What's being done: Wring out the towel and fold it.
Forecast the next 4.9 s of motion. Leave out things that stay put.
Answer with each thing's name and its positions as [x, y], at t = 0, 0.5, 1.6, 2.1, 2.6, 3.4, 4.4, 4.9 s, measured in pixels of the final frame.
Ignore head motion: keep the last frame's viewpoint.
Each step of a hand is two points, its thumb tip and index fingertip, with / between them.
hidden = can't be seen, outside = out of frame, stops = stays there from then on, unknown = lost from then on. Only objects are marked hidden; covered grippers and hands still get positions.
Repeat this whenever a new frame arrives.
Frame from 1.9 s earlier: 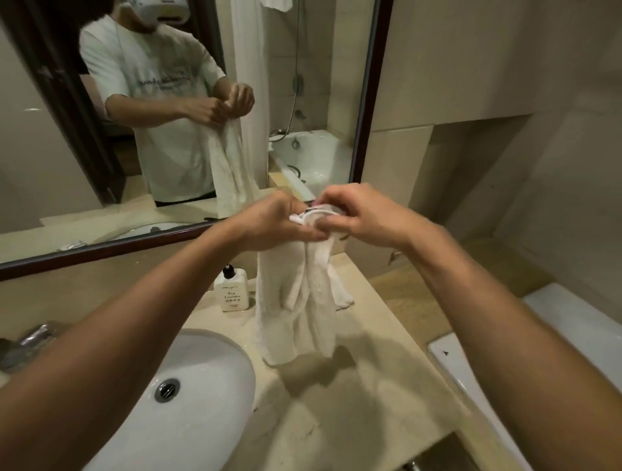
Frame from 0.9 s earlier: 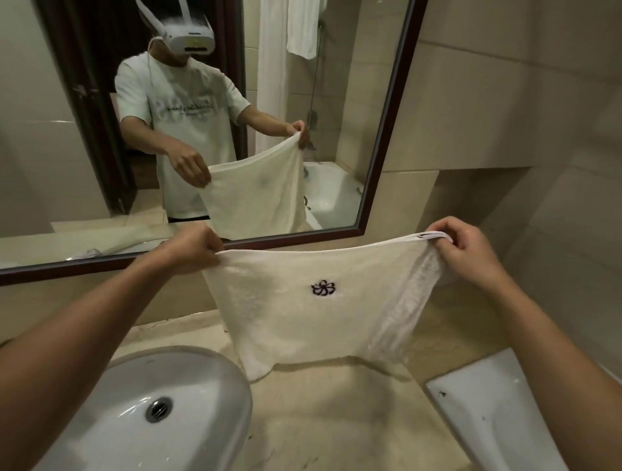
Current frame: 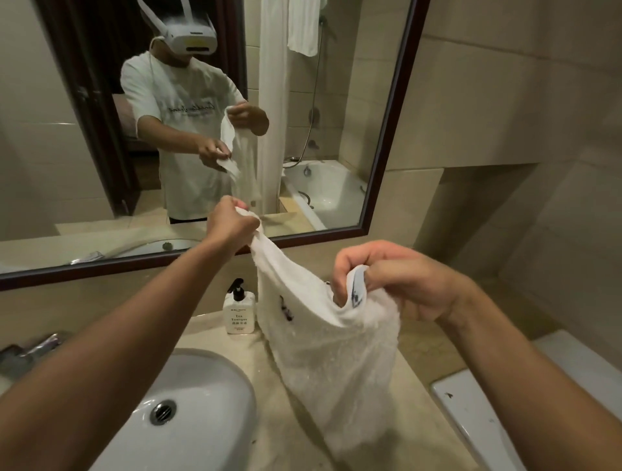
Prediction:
white towel with dark flower logo: [330, 345] [307, 298] [310, 322] [309, 331] [300, 314] [312, 294] [309, 402] [307, 419]
left hand: [252, 224]/[246, 209] [276, 216]/[292, 214] [275, 288]/[282, 280] [261, 301]/[268, 303] [267, 263]/[274, 266] [261, 257]/[266, 254] [275, 299]/[282, 302] [260, 429]/[267, 429]
right hand: [354, 285]/[338, 292] [329, 235]/[317, 240] [332, 261]/[322, 254] [353, 266]/[344, 258] [351, 266]/[347, 258] [370, 254]/[365, 249] [353, 310]/[351, 305] [353, 452]/[347, 441]

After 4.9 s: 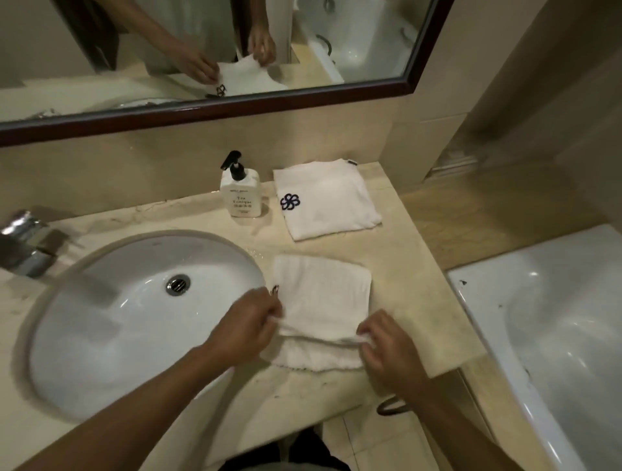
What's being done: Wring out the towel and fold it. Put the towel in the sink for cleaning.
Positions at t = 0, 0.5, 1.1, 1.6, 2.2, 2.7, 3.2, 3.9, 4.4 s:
white towel with dark flower logo: [319, 311] [319, 314] [327, 317] [326, 337] [336, 337] [332, 257] [323, 196] [321, 190] [327, 192]
left hand: [268, 319]/[276, 318] [281, 304]/[269, 302] [324, 282]/[324, 249] [296, 315]/[271, 276] [328, 305]/[300, 293] [304, 240]/[304, 227] [290, 175]/[275, 170] [293, 212]/[279, 201] outside
right hand: [366, 343]/[360, 333] [340, 352]/[365, 359] [310, 340]/[313, 351] [350, 314]/[343, 295] [356, 335]/[379, 354] [361, 228]/[362, 223] [341, 165]/[343, 167] [325, 199]/[336, 186] [40, 326]/[31, 337]

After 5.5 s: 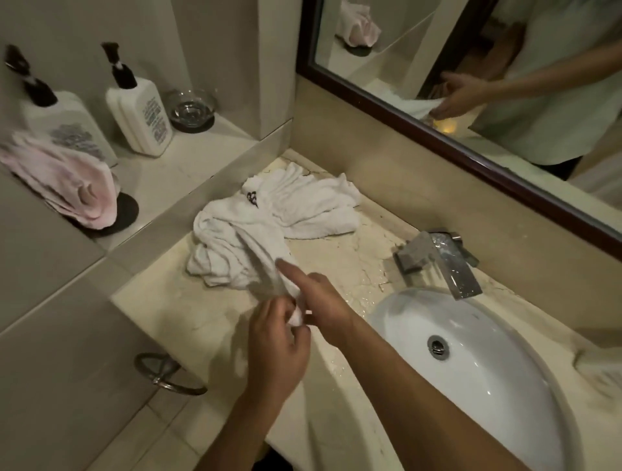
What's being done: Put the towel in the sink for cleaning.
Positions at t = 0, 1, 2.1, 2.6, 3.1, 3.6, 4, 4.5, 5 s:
white towel with dark flower logo: [241, 248] outside [613, 454] outside outside outside outside [514, 381] [461, 353]
left hand: [299, 324]/[296, 318] [466, 388]/[448, 380] [580, 399]/[578, 422] outside outside outside outside [478, 344]/[469, 360] [425, 311]/[409, 315]
right hand: [273, 266]/[282, 296] outside outside outside outside outside outside [513, 347]/[496, 342] [463, 255]/[463, 272]

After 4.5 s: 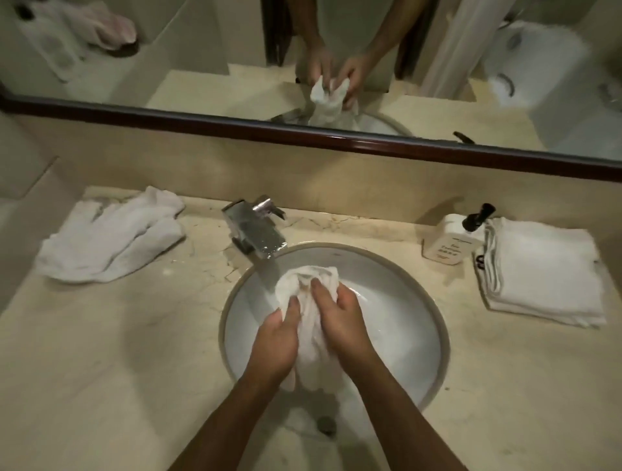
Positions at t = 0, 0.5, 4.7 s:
white towel with dark flower logo: [309, 316] [296, 310] [283, 317]
left hand: [290, 294]/[303, 308] [255, 284]/[259, 291] [278, 283]/[279, 298]
right hand: [313, 281]/[307, 282] [274, 212]/[284, 227] [283, 278]/[276, 289]

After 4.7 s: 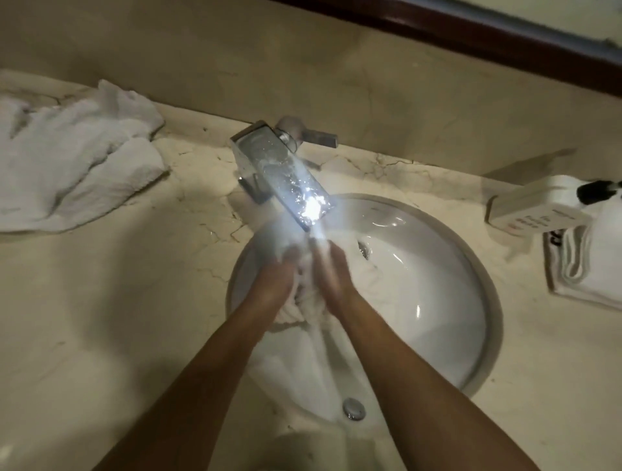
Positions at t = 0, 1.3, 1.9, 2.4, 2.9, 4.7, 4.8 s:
white towel with dark flower logo: [306, 286] [309, 318] [319, 310] [301, 305] [307, 303] hidden [317, 301]
left hand: [302, 245]/[298, 259] [301, 273]/[308, 268] [317, 227]/[324, 240] [302, 247]/[305, 248] [300, 230]/[308, 249] unknown
right hand: [309, 238]/[298, 252] [350, 315]/[354, 321] [325, 225]/[320, 243] [298, 235]/[290, 253] [316, 249]/[301, 255] unknown

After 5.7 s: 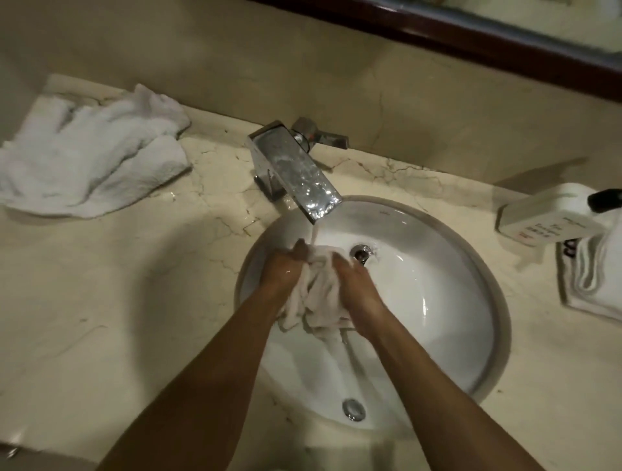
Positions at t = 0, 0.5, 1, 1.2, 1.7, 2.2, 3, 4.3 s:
white towel with dark flower logo: [317, 289] [331, 290] [322, 300] [316, 297] [330, 291] [330, 319] [363, 313] [312, 287]
left hand: [303, 241]/[302, 264] [309, 239]/[306, 238] [310, 227]/[321, 236] [303, 230]/[301, 223] [321, 251]/[325, 262] [307, 320]/[313, 345] [295, 278]/[308, 287] [313, 238]/[324, 252]
right hand: [336, 257]/[321, 264] [348, 285]/[351, 284] [318, 227]/[305, 244] [306, 221]/[295, 232] [348, 253]/[346, 259] [352, 306]/[347, 289] [420, 314]/[403, 269] [310, 252]/[298, 255]

